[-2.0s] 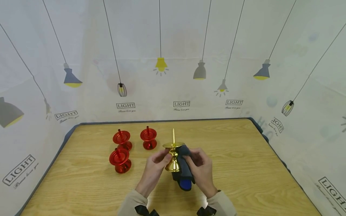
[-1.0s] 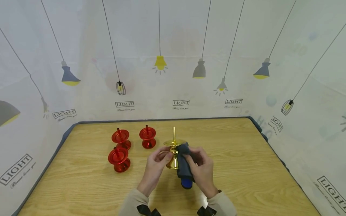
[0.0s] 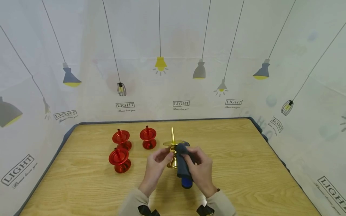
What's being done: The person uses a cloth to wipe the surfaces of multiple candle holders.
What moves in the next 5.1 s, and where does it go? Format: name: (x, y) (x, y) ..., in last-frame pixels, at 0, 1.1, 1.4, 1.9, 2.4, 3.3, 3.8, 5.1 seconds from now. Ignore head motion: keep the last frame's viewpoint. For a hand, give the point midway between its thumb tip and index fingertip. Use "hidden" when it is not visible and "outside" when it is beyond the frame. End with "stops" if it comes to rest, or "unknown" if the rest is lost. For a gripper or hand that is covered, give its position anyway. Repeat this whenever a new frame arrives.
gold candle holder: (173, 152) (173, 153) (171, 154) (173, 154) (173, 156) (173, 159) (178, 146) (185, 138)
dark gray and blue cloth: (184, 164) (184, 165) (183, 167) (184, 166) (184, 168) (185, 172) (214, 154) (211, 166)
left hand: (173, 148) (176, 150) (174, 151) (172, 150) (174, 151) (176, 155) (180, 143) (165, 136)
right hand: (183, 150) (184, 151) (183, 151) (184, 152) (185, 152) (183, 154) (219, 143) (213, 153)

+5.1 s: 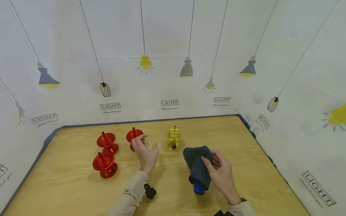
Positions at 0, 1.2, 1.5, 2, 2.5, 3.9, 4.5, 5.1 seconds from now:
red candle holder: (135, 139) (155, 153) (160, 161) (160, 171) (154, 178) (163, 163) (160, 178) (162, 162)
dark gray and blue cloth: (198, 167) (179, 165) (180, 169) (176, 181) (175, 180) (179, 172) (181, 180) (178, 171)
left hand: (153, 137) (160, 148) (165, 157) (166, 169) (163, 166) (167, 161) (167, 170) (167, 160)
right hand: (200, 154) (184, 150) (182, 150) (175, 161) (171, 160) (179, 151) (177, 159) (180, 151)

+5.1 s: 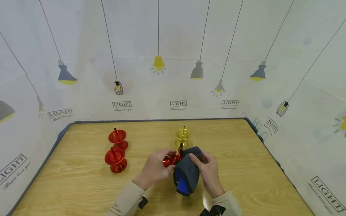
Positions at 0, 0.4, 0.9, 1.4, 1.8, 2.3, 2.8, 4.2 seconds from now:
red candle holder: (173, 160) (173, 166) (174, 163) (173, 165) (171, 171) (170, 165) (168, 168) (169, 164)
left hand: (177, 158) (178, 162) (179, 161) (177, 164) (175, 166) (175, 163) (174, 164) (171, 162)
right hand: (190, 150) (190, 154) (192, 152) (191, 155) (188, 157) (187, 156) (185, 157) (186, 154)

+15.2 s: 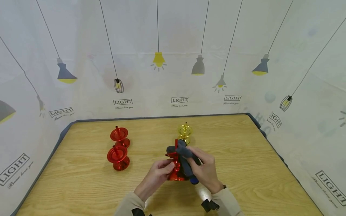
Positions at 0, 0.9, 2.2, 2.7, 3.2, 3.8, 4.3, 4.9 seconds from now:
red candle holder: (176, 164) (174, 163) (176, 161) (174, 162) (176, 161) (175, 162) (174, 163) (167, 159)
left hand: (178, 160) (176, 160) (176, 157) (177, 157) (176, 156) (177, 157) (178, 158) (170, 153)

